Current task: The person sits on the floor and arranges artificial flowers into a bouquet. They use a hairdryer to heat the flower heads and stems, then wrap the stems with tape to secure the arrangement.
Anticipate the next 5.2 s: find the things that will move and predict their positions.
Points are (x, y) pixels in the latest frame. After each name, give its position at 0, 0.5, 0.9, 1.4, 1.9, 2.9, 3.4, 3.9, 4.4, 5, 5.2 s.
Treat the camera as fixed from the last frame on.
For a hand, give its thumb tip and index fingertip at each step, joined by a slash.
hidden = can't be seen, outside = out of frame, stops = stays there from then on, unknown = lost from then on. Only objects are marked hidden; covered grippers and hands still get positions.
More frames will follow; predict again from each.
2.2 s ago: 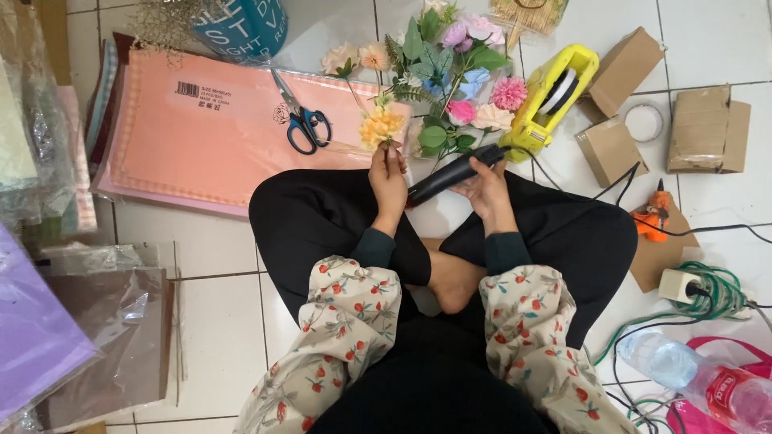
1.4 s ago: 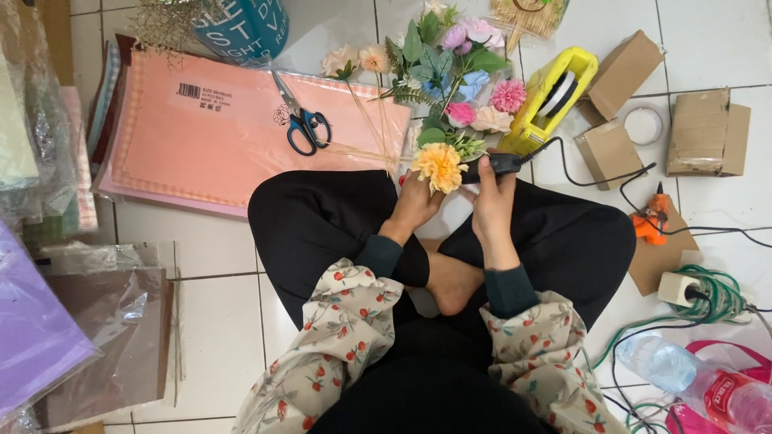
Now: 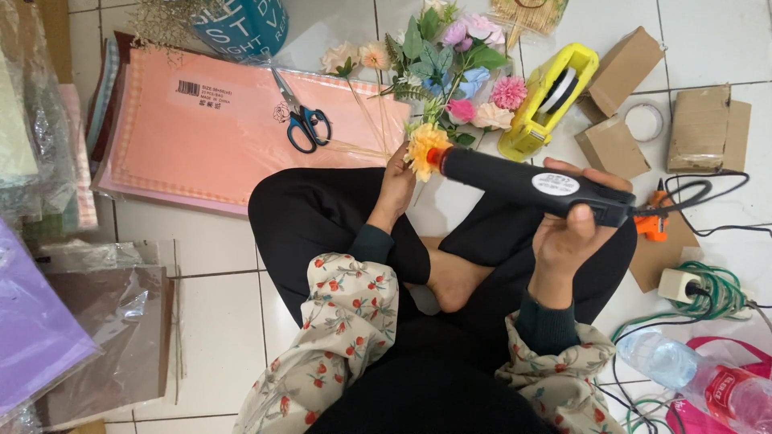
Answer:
black heat gun with red nozzle: (528, 183) (529, 180) (538, 169) (530, 173) (522, 180) (536, 179) (521, 187) (539, 193) (532, 183) (517, 196) (507, 190)
yellow artificial flower: (425, 149) (426, 152) (438, 158) (432, 159) (430, 151) stops
left hand: (425, 157)/(425, 137) (424, 161)/(420, 136) (427, 173)/(434, 152) (434, 166)/(435, 148) (430, 161)/(432, 144) (427, 162)/(423, 139) (426, 162)/(425, 140) (424, 161)/(421, 138) (431, 166)/(429, 145) stops
right hand: (586, 203)/(593, 176) (564, 195)/(577, 174) (571, 189)/(591, 163) (565, 192)/(582, 166) (553, 193)/(569, 170) (563, 195)/(580, 175) (548, 208)/(568, 183) (567, 219)/(590, 192) (555, 205)/(578, 182) (542, 214)/(559, 189) (521, 212)/(544, 183)

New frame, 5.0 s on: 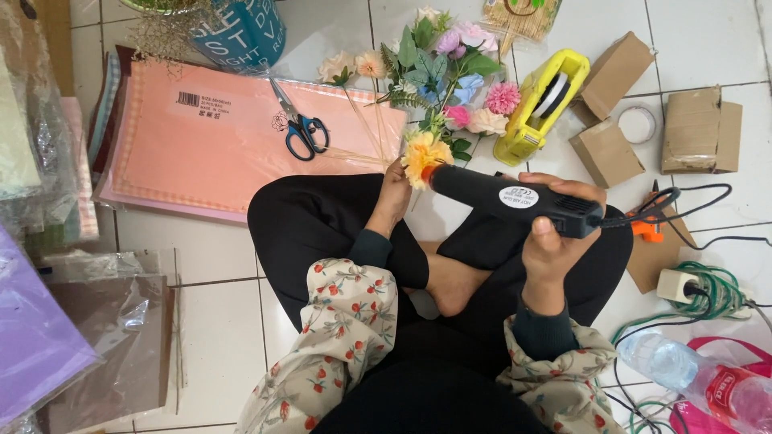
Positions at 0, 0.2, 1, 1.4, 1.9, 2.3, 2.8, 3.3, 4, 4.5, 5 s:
black heat gun with red nozzle: (510, 198) (501, 192) (519, 195) (506, 188) (544, 162) (478, 184) (459, 171) (466, 165) stops
yellow artificial flower: (425, 157) (424, 160) (425, 159) (424, 163) (407, 146) (388, 123) (326, 107) (325, 123) (345, 116) (363, 125) (427, 123)
wooden skewer: hidden hidden hidden hidden hidden hidden hidden (385, 165) (405, 152) (418, 164) (534, 183)
left hand: (424, 167)/(422, 148) (429, 170)/(427, 149) (425, 169)/(423, 150) (432, 173)/(430, 153) (407, 171)/(403, 145) (400, 153)/(397, 143) (348, 137)/(351, 132) (359, 144)/(360, 138) (377, 138)/(382, 137) (397, 150)/(400, 149) (464, 147)/(466, 147)
right hand: (537, 215)/(553, 190) (515, 213)/(538, 185) (540, 210)/(562, 187) (526, 206)/(551, 179) (623, 173)/(608, 153) (527, 160)/(519, 175) (468, 172)/(481, 158) (401, 163)/(403, 159) (444, 184)/(423, 163) (455, 185)/(433, 172) (484, 158)/(475, 151)

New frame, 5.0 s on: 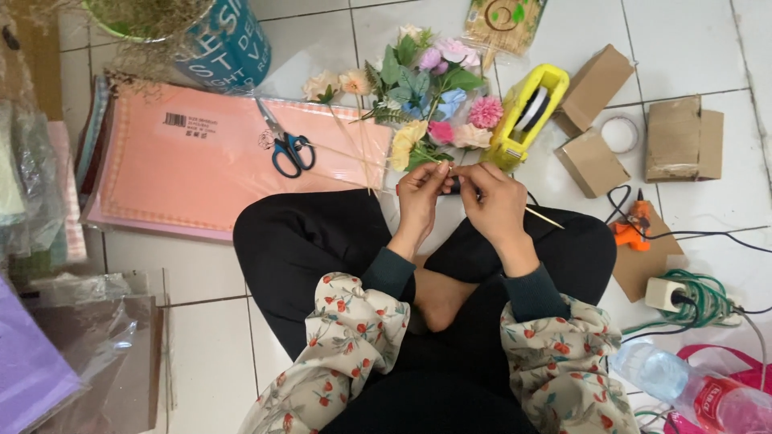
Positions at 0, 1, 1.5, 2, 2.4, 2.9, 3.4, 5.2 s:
yellow artificial flower: (408, 142) (482, 130) (482, 128) (473, 134) (483, 130) (471, 156) (462, 141) (410, 151)
wooden skewer: (513, 201) (562, 203) (559, 204) (541, 210) (561, 192) (551, 201) (539, 202) (453, 240)
left hand: (445, 166)/(447, 165) (516, 146)/(511, 161) (515, 148)/(509, 149) (496, 161)/(491, 164) (521, 152)/(513, 131) (506, 175)/(505, 174) (490, 168)/(486, 173) (430, 184)/(435, 189)
right hand: (463, 177)/(454, 171) (518, 170)/(512, 170) (521, 167)/(515, 170) (505, 168)/(498, 169) (524, 161)/(519, 165) (504, 165)/(510, 179) (501, 167)/(494, 178) unknown

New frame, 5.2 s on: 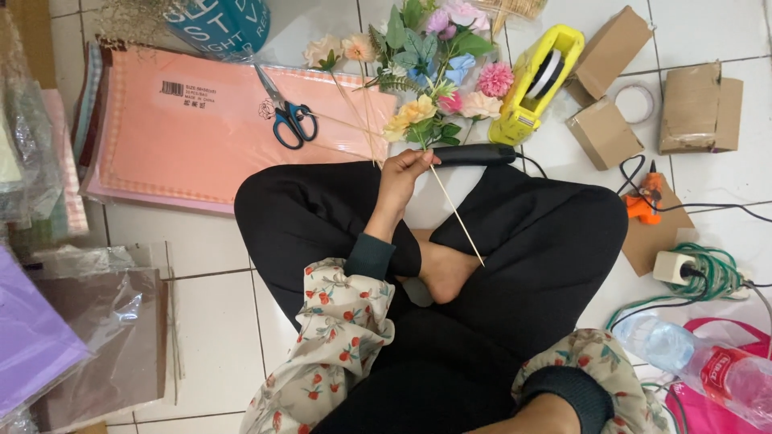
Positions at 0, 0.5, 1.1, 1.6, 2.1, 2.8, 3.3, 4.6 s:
yellow artificial flower: (410, 117) (410, 119) (408, 116) (420, 112) (413, 113) (427, 107) (424, 108) (421, 109)
wooden skewer: (455, 210) (456, 213) (455, 213) (458, 222) (448, 179) (445, 180) (449, 185) (456, 219)
left hand: (431, 152)/(436, 157) (434, 152)/(438, 157) (429, 154)/(436, 164) (443, 155)/(450, 161) (444, 153)/(442, 162) (446, 155)/(442, 169) (452, 163)/(443, 171) (448, 162)/(454, 166)

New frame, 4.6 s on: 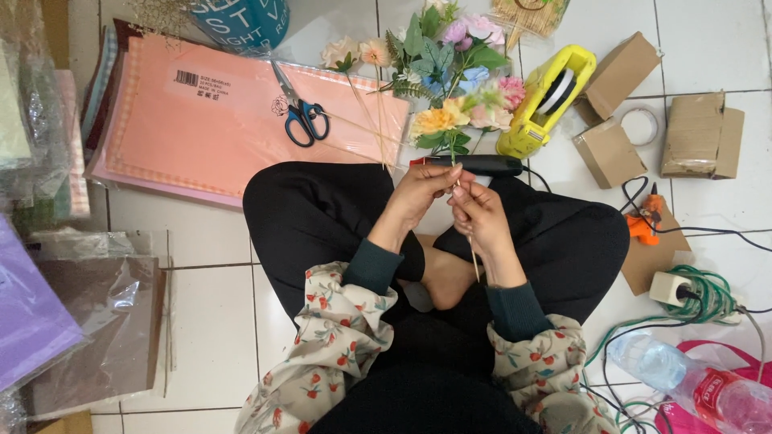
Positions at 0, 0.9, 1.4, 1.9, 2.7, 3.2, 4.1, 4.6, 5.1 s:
yellow artificial flower: (440, 117) (448, 114) (450, 108) (451, 109) (454, 119) (447, 125) (356, 82) (365, 50) (364, 54)
wooden skewer: (467, 227) (462, 205) (464, 217) (459, 208) (459, 211) (456, 204) (396, 166) (388, 129) (380, 112)
left hand: (463, 170)/(469, 174) (465, 162)/(474, 173) (466, 163)/(472, 167) (454, 150)/(461, 140) (459, 157)/(455, 151) (433, 141)/(435, 140) (373, 106)/(363, 93) (383, 139)/(385, 123) (390, 146)/(385, 136)
right hand: (456, 186)/(451, 200) (462, 183)/(455, 194) (461, 181)/(459, 195) (460, 182)/(448, 180) (457, 179)/(450, 180) (453, 177)/(446, 174) (407, 180)/(400, 174) (403, 126)/(402, 121) (450, 109)/(451, 113)

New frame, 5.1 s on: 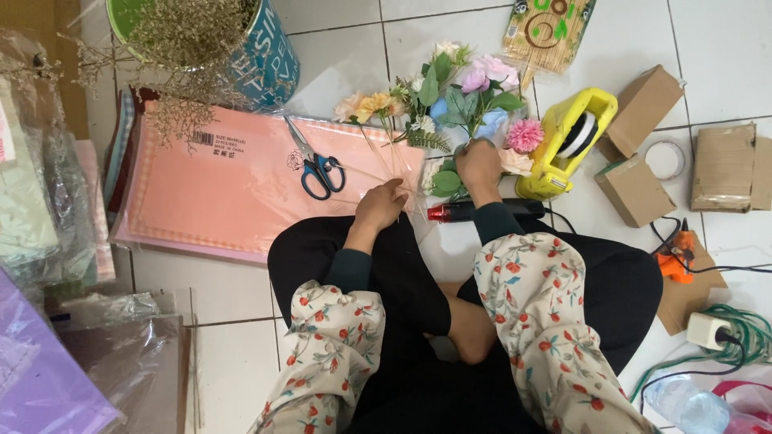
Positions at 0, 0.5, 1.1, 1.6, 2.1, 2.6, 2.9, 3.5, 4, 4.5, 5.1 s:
yellow artificial flower: (378, 105) (378, 105) (378, 105) (378, 105) (378, 105) (380, 90) (425, 151) (467, 123) (507, 120) (487, 128) (429, 149)
wooden skewer: (397, 163) (397, 163) (397, 163) (397, 163) (398, 165) (400, 170) (409, 173) (434, 179) (449, 184) (446, 183) (424, 203)
blue artificial rose with leaves: (446, 111) (445, 114) (445, 104) (501, 96) (532, 83) stops
pale peach artificial rose: (350, 107) (350, 107) (350, 107) (350, 107) (349, 106) (342, 96) (376, 134) (342, 107) (321, 92) (329, 92) (339, 94)
small peach artificial poppy: hidden hidden hidden hidden hidden (364, 86) (421, 109) (394, 88) (363, 79) (386, 77) (396, 81)
left hand: (406, 196)/(400, 183) (403, 193)/(398, 181) (394, 181)/(396, 174) (395, 184)/(383, 172) (389, 176)/(377, 168) (405, 169)/(402, 169) (418, 175)/(411, 167) (402, 166)/(407, 170) (371, 157)/(379, 161) (378, 156)/(384, 150) (380, 156)/(386, 151)
right hand: (464, 151)/(465, 155) (467, 136)/(466, 145) (458, 156)/(457, 151) (481, 145)/(510, 133) (392, 174)/(402, 158) (402, 180)/(405, 177) (412, 184)/(414, 179) (423, 183)/(422, 183) (444, 183)/(442, 184) (438, 188)/(436, 185) (418, 185)/(415, 179)

